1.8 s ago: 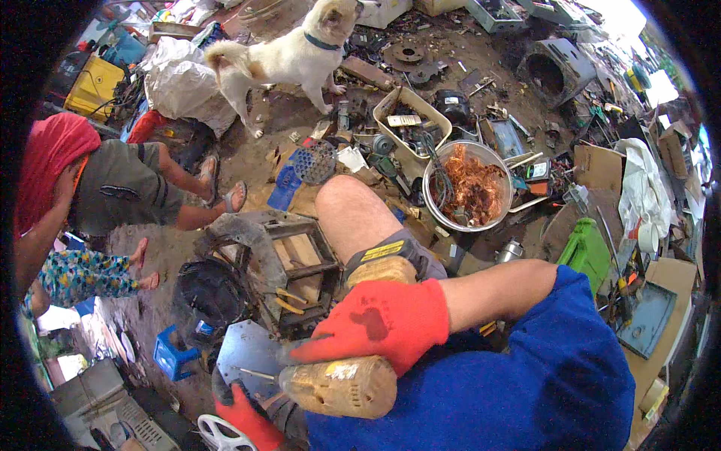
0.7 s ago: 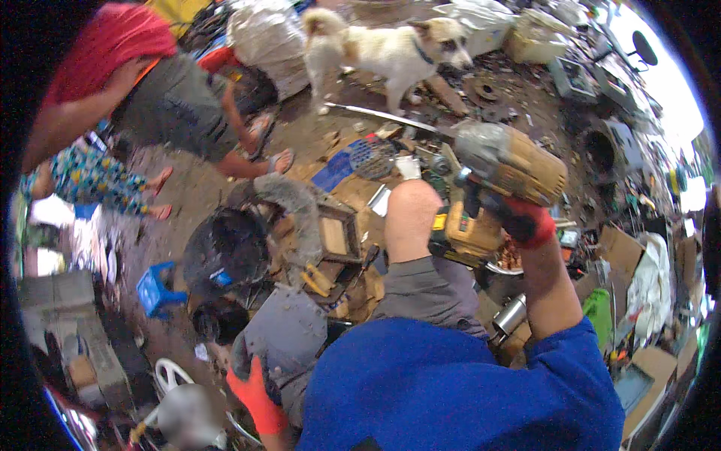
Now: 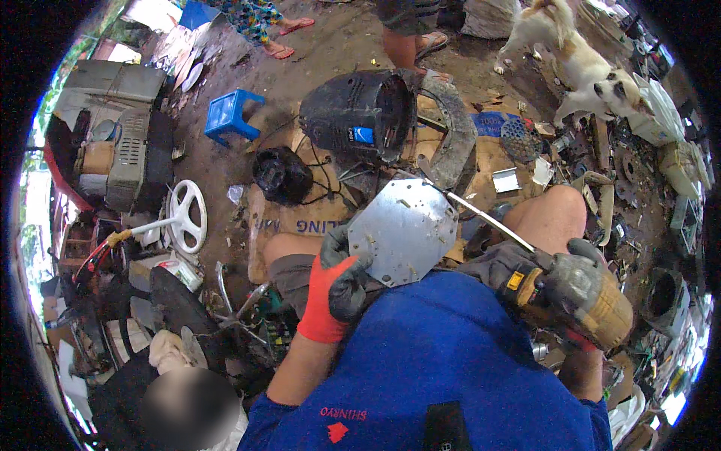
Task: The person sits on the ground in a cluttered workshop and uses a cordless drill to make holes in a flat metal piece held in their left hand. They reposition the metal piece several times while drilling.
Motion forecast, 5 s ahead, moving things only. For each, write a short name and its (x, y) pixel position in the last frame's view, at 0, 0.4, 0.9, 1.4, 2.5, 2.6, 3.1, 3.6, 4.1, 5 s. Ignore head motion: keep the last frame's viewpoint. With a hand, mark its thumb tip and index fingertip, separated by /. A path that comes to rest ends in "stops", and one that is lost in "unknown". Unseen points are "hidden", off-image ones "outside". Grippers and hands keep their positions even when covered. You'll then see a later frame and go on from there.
yellow cordless drill: (580, 299) (561, 296) (564, 288) (566, 289) (555, 283) (555, 276) (593, 250) (549, 289) (503, 315) (474, 318)
octagonal metal plate with long bolts: (402, 231) (395, 242) (402, 249) (404, 248) (320, 281) (320, 283) (330, 273) (326, 286) (324, 279) (343, 274)
left hand: (367, 254)/(361, 226) (366, 269)/(354, 227) (367, 280)/(364, 248) (367, 279)/(366, 251) (299, 318)/(279, 291) (300, 322)/(278, 295) (310, 311)/(287, 291) (317, 302)/(292, 275) (321, 293)/(287, 266) (341, 302)/(293, 263)
right hand: (589, 291)/(575, 242) (581, 279)/(558, 246) (572, 272)/(551, 235) (542, 299)/(540, 268) (536, 301)/(540, 266) (536, 294)/(536, 262) (562, 275)/(566, 241) (573, 274)/(541, 259) (539, 285)/(500, 269) (477, 303)/(457, 279)

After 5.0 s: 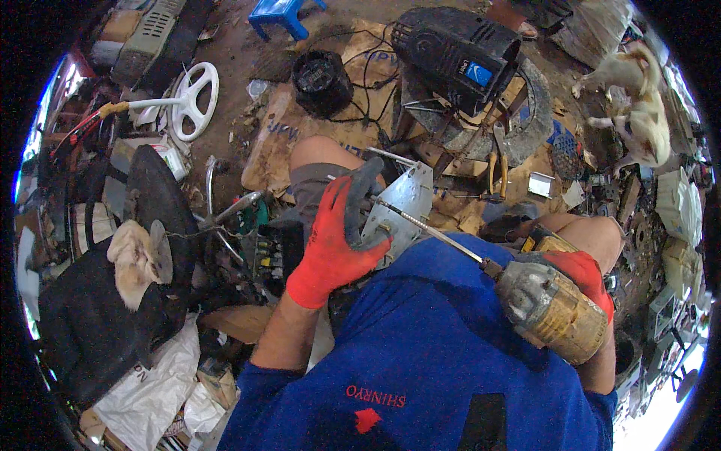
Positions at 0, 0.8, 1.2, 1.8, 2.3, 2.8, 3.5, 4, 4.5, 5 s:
yellow cordless drill: (549, 309) (549, 306) (561, 292) (549, 286) (570, 292) (580, 292) (569, 287) (569, 288) (576, 276) (573, 273)
left hand: (383, 243)/(342, 176) (383, 240)/(361, 177) (380, 248)/(366, 186) (356, 217)/(355, 186) (355, 228)/(365, 196) (361, 233)/(371, 198) (366, 242)/(374, 208) stops
right hand: (560, 295)/(540, 263) (557, 293)/(536, 262) (592, 257)/(550, 262) (552, 273)/(535, 243) (598, 260)/(561, 254) (546, 312)/(543, 274) (572, 290)/(551, 260) (558, 307)/(544, 263) (558, 284)/(545, 259) (543, 282)/(536, 250)

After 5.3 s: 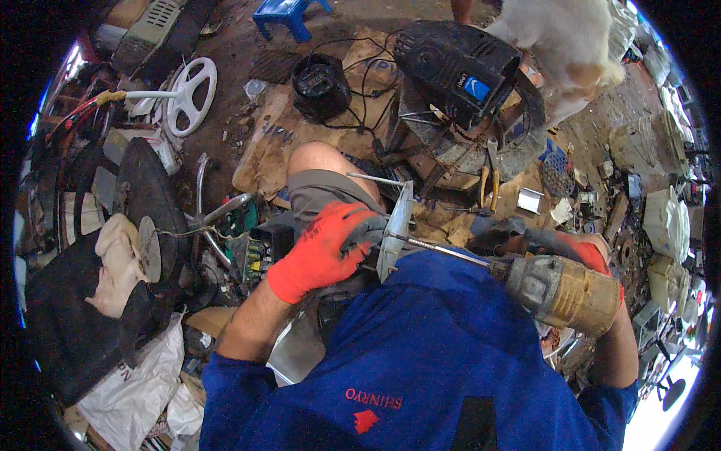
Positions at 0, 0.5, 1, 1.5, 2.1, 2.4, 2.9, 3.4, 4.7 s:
yellow cordless drill: (563, 293) (561, 286) (563, 242) (552, 212) stops
left hand: (363, 247)/(372, 213) (361, 243)/(369, 209) (362, 237)/(367, 202) (358, 229)/(354, 196) stops
right hand: (531, 297)/(526, 248) (547, 301)/(541, 244) (553, 291)/(538, 253) (547, 262)/(531, 213) (545, 255)/(529, 211) stops

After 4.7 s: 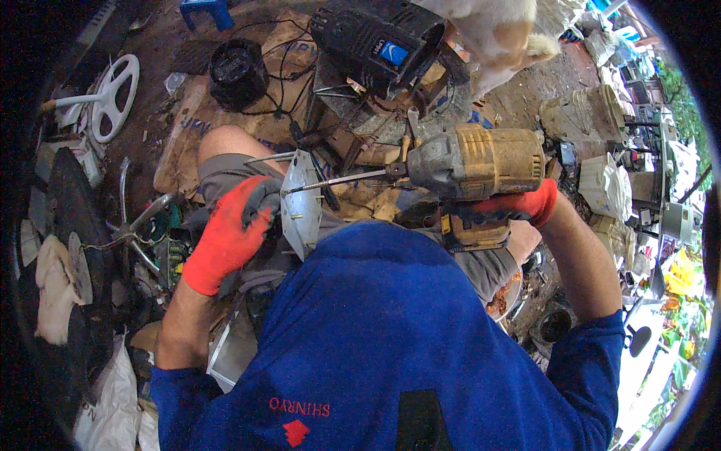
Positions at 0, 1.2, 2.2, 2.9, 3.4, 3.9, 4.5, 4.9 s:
yellow cordless drill: (475, 166) (474, 171) (473, 236) (473, 231) (470, 224) (463, 226) (460, 223) (465, 218)
left hand: (267, 211)/(263, 180) (265, 213)/(261, 181) (263, 223)/(266, 187) stops
right hand: (474, 214)/(450, 171) (472, 221)/(451, 186) (473, 215)/(441, 201) (481, 207)/(446, 194) (470, 251)/(453, 186) (452, 235)/(432, 185) (449, 227)/(420, 181) (453, 238)/(426, 181)

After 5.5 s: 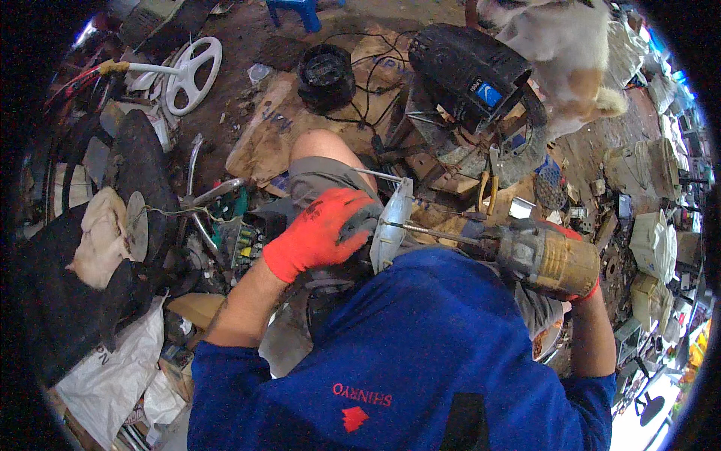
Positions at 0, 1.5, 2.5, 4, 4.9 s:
yellow cordless drill: (546, 260) (613, 259) (610, 282) (606, 254) (649, 352)
octagonal metal plate with long bolts: (392, 223) (388, 224) (389, 223) (397, 225) (377, 213)
left hand: (361, 235)/(370, 202) (348, 228)/(352, 198) (348, 224)/(355, 193) (367, 231)/(367, 199) (338, 216)/(341, 186)
right hand: (540, 280)/(525, 232) (595, 269)/(601, 244) (594, 289)/(599, 261) (574, 263)/(601, 233) (634, 337)/(651, 332)

